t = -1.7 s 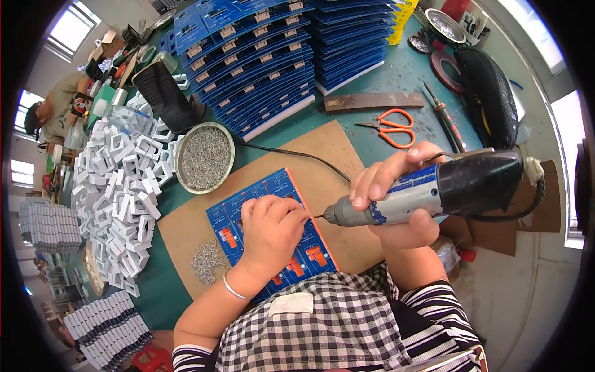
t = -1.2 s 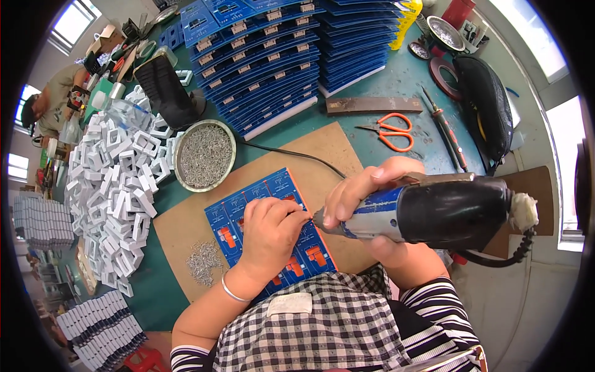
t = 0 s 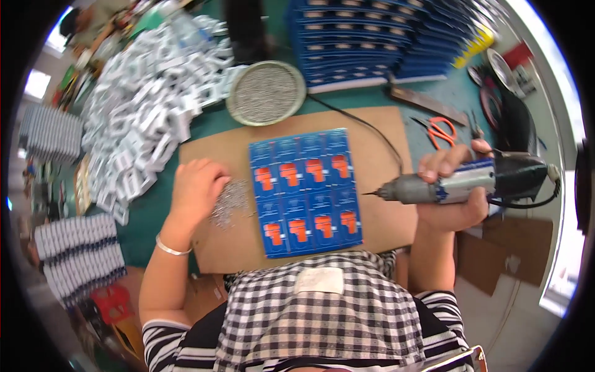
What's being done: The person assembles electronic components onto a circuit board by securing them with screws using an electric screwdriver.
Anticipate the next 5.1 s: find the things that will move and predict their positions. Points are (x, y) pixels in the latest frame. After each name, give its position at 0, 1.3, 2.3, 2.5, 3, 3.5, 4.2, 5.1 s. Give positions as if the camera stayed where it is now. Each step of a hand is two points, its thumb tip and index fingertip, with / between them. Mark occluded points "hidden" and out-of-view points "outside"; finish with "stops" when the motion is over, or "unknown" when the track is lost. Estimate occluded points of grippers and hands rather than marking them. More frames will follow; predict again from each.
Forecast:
electric screwdriver: (465, 182) (472, 229) (448, 162) (449, 165) (465, 210) (466, 207) (470, 222) (463, 225)
small silver screw: hidden hidden hidden hidden hidden (267, 210) (335, 217) (341, 217)
left hand: (224, 180)/(222, 178) (347, 215)/(351, 205) (231, 175)/(230, 169) (226, 181)/(227, 175) (217, 179)/(216, 178) (262, 216)/(265, 208) (326, 219)/(329, 210) (330, 218)/(332, 210)
right hand: (487, 195)/(475, 134) (421, 256)/(456, 184) (459, 169)/(441, 120) (475, 158)/(456, 123) (472, 235)/(465, 163) (475, 229)/(460, 164) (466, 252)/(465, 185) (414, 260)/(448, 181)

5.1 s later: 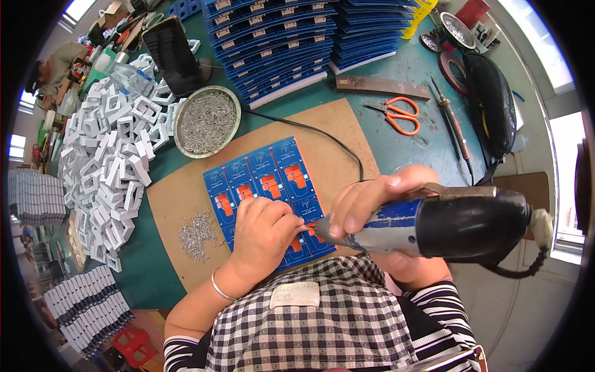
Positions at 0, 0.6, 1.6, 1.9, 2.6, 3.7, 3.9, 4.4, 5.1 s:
electric screwdriver: (423, 226) (375, 255) (436, 204) (427, 213) (369, 227) (370, 199) (366, 199) (352, 189) (375, 190)
left hand: (298, 230)/(296, 223) (295, 231)/(291, 224) (289, 232)/(290, 223) (291, 230)/(294, 222) (282, 257)/(277, 241) outside outside (180, 222)/(179, 217) (180, 222)/(180, 218)
right hand: (372, 272)/(392, 180) (310, 295)/(314, 215) (428, 236)/(425, 158) (397, 253)/(405, 171) (293, 271)/(284, 187) (360, 225)/(358, 138) (344, 228)/(351, 137) (314, 228)/(331, 125) (303, 229)/(325, 142)

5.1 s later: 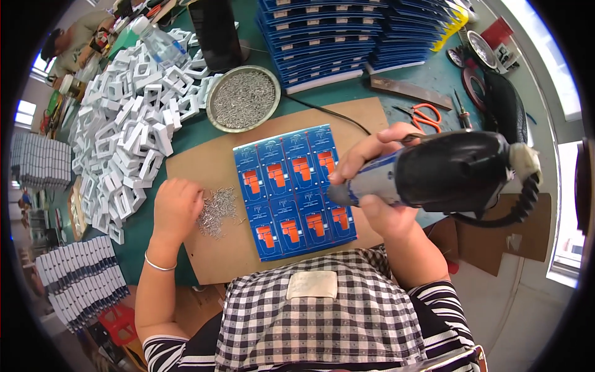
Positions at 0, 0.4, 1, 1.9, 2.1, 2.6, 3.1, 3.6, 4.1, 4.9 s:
electric screwdriver: (418, 174) (416, 166) (407, 183) (423, 204) (409, 209) (387, 219) (371, 185) (436, 172) (428, 184) (397, 208)
left hand: (198, 197)/(198, 192) (284, 227)/(286, 219) (293, 221)/(292, 213) (298, 218)/(301, 209) (300, 219)/(302, 209) (300, 219)/(302, 207) (286, 207)/(288, 198) (291, 220)/(290, 213) (293, 223)/(292, 218) (297, 221)/(294, 214)
right hand: (348, 205)/(378, 127) (335, 197)/(364, 126) (332, 202)/(369, 130) (367, 229)/(396, 149) (346, 237)/(374, 156) (308, 238)/(311, 188) (289, 224)/(294, 169) (445, 182)/(421, 126) (414, 209)/(407, 137) (321, 241)/(331, 171)

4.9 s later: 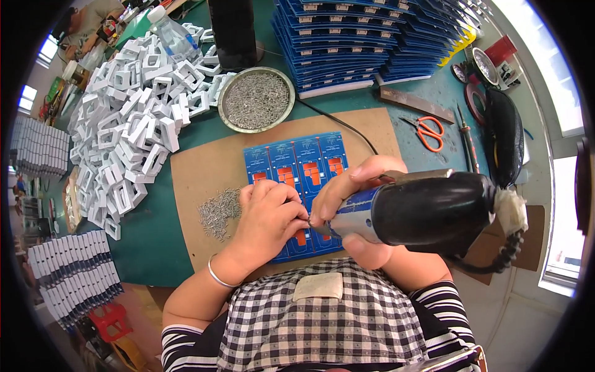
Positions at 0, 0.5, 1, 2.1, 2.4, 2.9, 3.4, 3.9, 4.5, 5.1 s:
electric screwdriver: (409, 212) (378, 208) (425, 196) (421, 222) (416, 222) (407, 218) (403, 224) (385, 228) (343, 235) (337, 169)
left hand: (301, 224)/(299, 217) (305, 259)/(295, 203) (257, 216)/(249, 189) (218, 196)/(217, 190) (214, 196)/(211, 192) (276, 232)/(277, 226) (285, 229)/(283, 224) (287, 228)/(284, 224) (294, 226)/(291, 221) (212, 198)/(212, 195)
right hand: (335, 243)/(350, 176) (297, 246)/(301, 187) (430, 206)/(425, 139) (383, 249)/(406, 173) (378, 250)/(399, 174) (363, 249)/(382, 172) (351, 253)/(373, 171) (325, 262)/(345, 176) (301, 264)/(310, 196) (316, 203)/(316, 139)

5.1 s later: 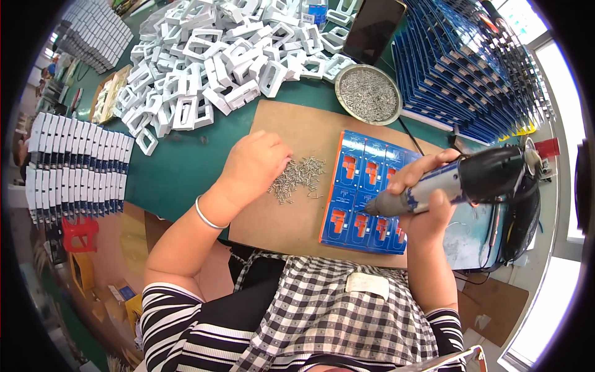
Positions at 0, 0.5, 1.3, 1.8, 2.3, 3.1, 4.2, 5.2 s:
electric screwdriver: (451, 182) (476, 233) (463, 236) (442, 223) (413, 226) (460, 232) (450, 269) (429, 276)
left hand: (284, 159)/(287, 156) (303, 183)/(306, 180) (319, 212)/(323, 206) (322, 210)/(327, 205) (312, 197)/(319, 190) (303, 150)/(301, 153) (314, 239)/(316, 232) (315, 240)/(315, 235)
right hand: (432, 200)/(437, 154) (443, 252)/(473, 194) (401, 250)/(447, 187) (380, 240)/(417, 181) (335, 220)/(361, 174) (434, 245)/(460, 183) (417, 288)/(452, 233) (365, 287)/(418, 236)

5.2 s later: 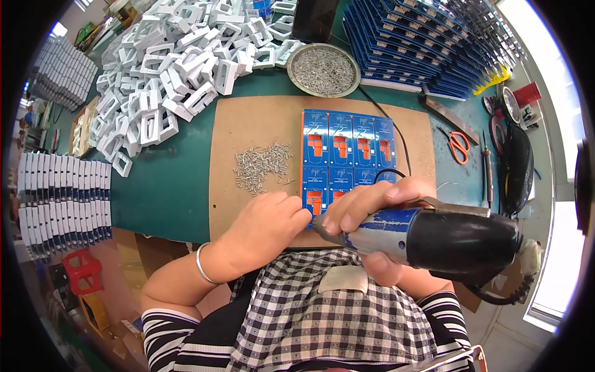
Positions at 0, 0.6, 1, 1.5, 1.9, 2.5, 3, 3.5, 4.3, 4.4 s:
electric screwdriver: (418, 238) (412, 239) (385, 242) (425, 174) (479, 228) (468, 231) (465, 224) (461, 229) stops
left hand: (297, 228)/(296, 224) (303, 226)/(302, 219) (290, 211)/(290, 203) (239, 156)/(240, 150) (230, 160)/(227, 155) (236, 162)/(232, 157) (246, 164)/(243, 160) (249, 164)/(249, 161) (310, 228)/(314, 222) (310, 229)/(314, 222)
right hand: (349, 265)/(391, 193) (340, 264)/(376, 191) (313, 261)/(342, 194) (409, 190)/(409, 133) (461, 255)/(474, 185) (458, 250)/(464, 187) (444, 252)/(457, 183) (438, 259)/(454, 197) (427, 255)/(454, 190) (424, 254)/(452, 190)

